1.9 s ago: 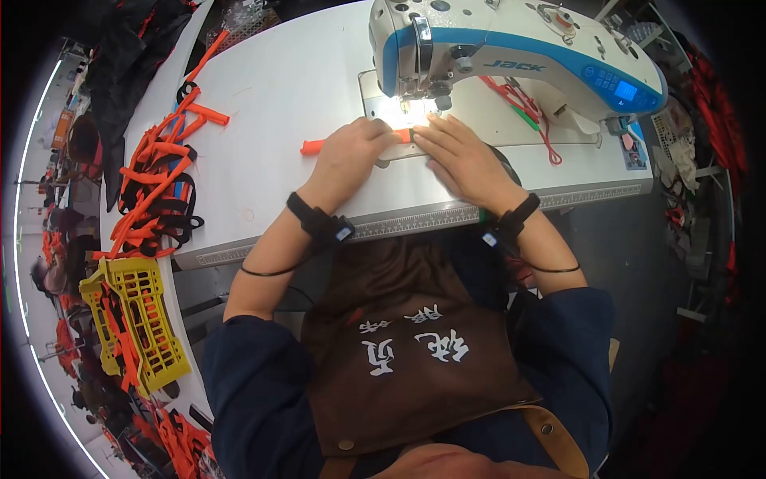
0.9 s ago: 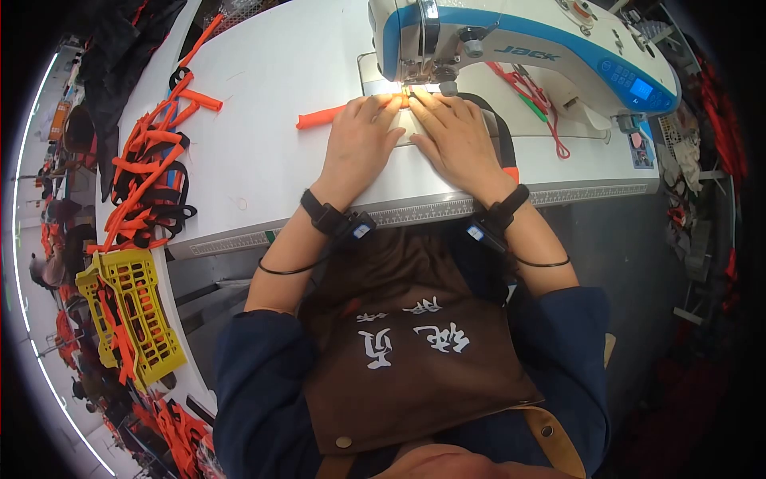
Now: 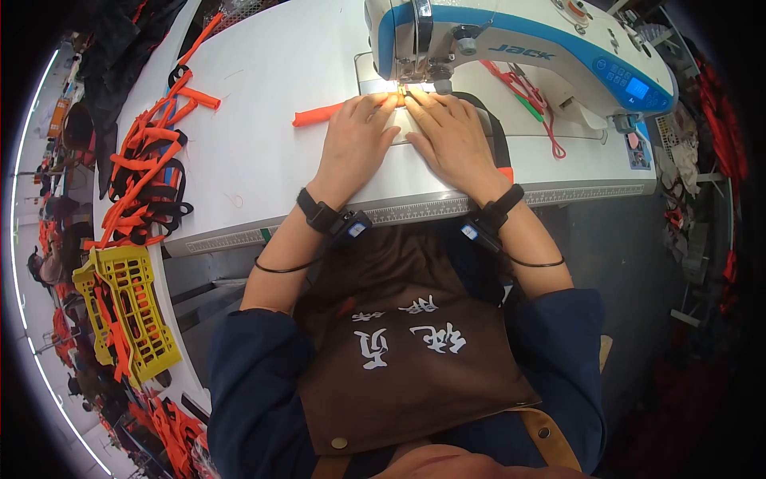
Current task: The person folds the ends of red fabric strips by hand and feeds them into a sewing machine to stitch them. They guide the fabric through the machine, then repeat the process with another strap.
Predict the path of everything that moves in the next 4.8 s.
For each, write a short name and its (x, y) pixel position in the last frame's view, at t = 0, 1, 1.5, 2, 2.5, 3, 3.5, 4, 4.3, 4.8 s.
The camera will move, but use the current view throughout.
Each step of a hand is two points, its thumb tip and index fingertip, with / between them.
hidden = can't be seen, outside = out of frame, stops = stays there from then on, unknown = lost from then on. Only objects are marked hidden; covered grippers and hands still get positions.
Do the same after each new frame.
black strap with orange-red fabric ends: (397, 99) (396, 100) (396, 98) (397, 95) (394, 92) (394, 89) (393, 93) (394, 94) (395, 103) (396, 122)
left hand: (394, 129)/(393, 97) (394, 129)/(395, 100) (395, 129)/(395, 98) (399, 128)/(394, 96) (402, 129)/(394, 92) (402, 129)/(394, 91) (404, 123)/(384, 112) (389, 115)/(391, 104) (384, 113)/(389, 103) (392, 121)/(394, 100)
right hand: (411, 134)/(412, 101) (412, 134)/(414, 101) (413, 134)/(413, 98) (412, 133)/(413, 98) (413, 129)/(415, 97) (417, 129)/(413, 94) (424, 114)/(414, 92) (423, 126)/(412, 104) (415, 126)/(408, 105) (412, 128)/(407, 106)

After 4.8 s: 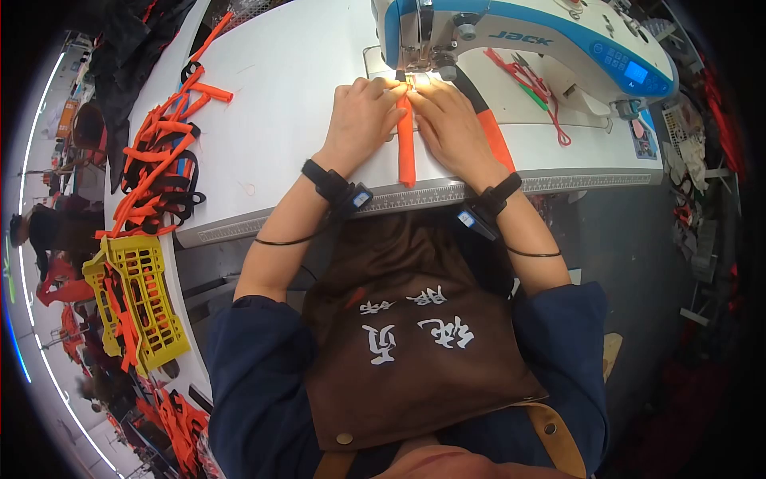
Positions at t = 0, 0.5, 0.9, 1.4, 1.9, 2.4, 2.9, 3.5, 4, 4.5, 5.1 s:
left hand: (401, 110)/(402, 90) (402, 110)/(402, 89) (402, 110)/(403, 89) (398, 124)/(388, 95) (399, 132)/(393, 124) (394, 131)/(393, 129) (391, 116)/(385, 103) (397, 111)/(389, 89) (396, 105)/(400, 86) (400, 110)/(401, 87) (400, 109)/(401, 85)
right hand: (420, 115)/(414, 94) (420, 116)/(412, 92) (418, 115)/(414, 93) (427, 147)/(418, 128) (446, 143)/(439, 131) (412, 123)/(407, 113) (415, 120)/(409, 110) (415, 119)/(408, 107) (415, 126)/(408, 120) stops

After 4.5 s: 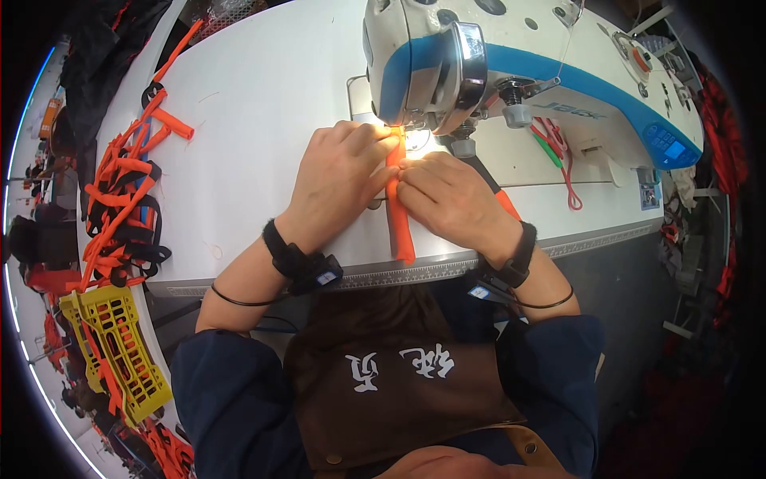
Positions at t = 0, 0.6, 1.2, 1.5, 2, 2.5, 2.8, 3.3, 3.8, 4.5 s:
left hand: (392, 171)/(394, 140) (392, 169)/(394, 137) (395, 162)/(393, 132) (394, 157)/(390, 128) (393, 162)/(378, 126) (387, 166)/(375, 130) (392, 173)/(375, 132) (389, 174)/(372, 130) (395, 166)/(391, 129) (389, 146)/(383, 115)
right hand: (409, 196)/(405, 188) (412, 194)/(408, 189) (413, 190)/(409, 183) (414, 189)/(411, 180) (417, 189)/(413, 176) (454, 169)/(446, 155) (413, 187)/(405, 175) (408, 190)/(404, 177) (418, 200)/(412, 195) (416, 182)/(407, 171)

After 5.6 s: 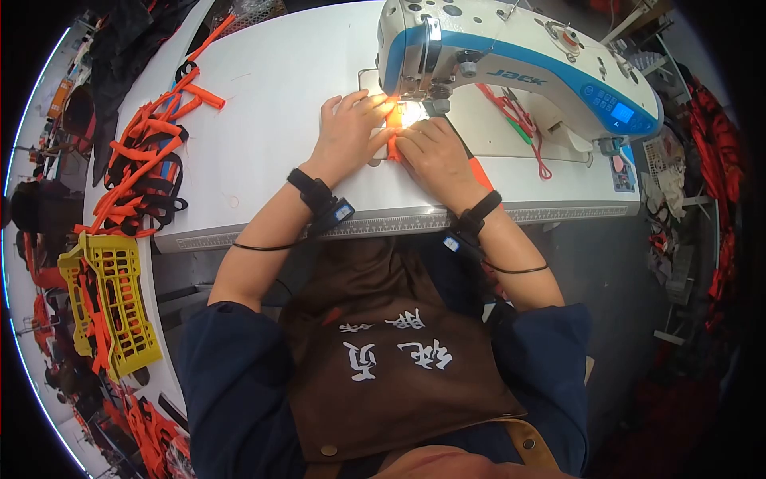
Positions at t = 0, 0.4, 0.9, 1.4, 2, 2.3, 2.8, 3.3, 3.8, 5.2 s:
left hand: (393, 131)/(389, 105) (388, 124)/(387, 100) (393, 134)/(394, 124) (395, 144)/(393, 137) (383, 134)/(381, 128) (382, 126)/(378, 121) (378, 124)/(377, 121) (377, 122)/(376, 114) (390, 128)/(388, 125) (388, 125)/(385, 114)
right hand: (405, 150)/(404, 145) (405, 142)/(403, 139) (410, 134)/(410, 125) (403, 142)/(401, 132) (389, 136)/(390, 129) (404, 134)/(403, 134) (393, 128)/(391, 129) (402, 121)/(395, 122) (400, 120)/(394, 122) (395, 127)/(402, 126)

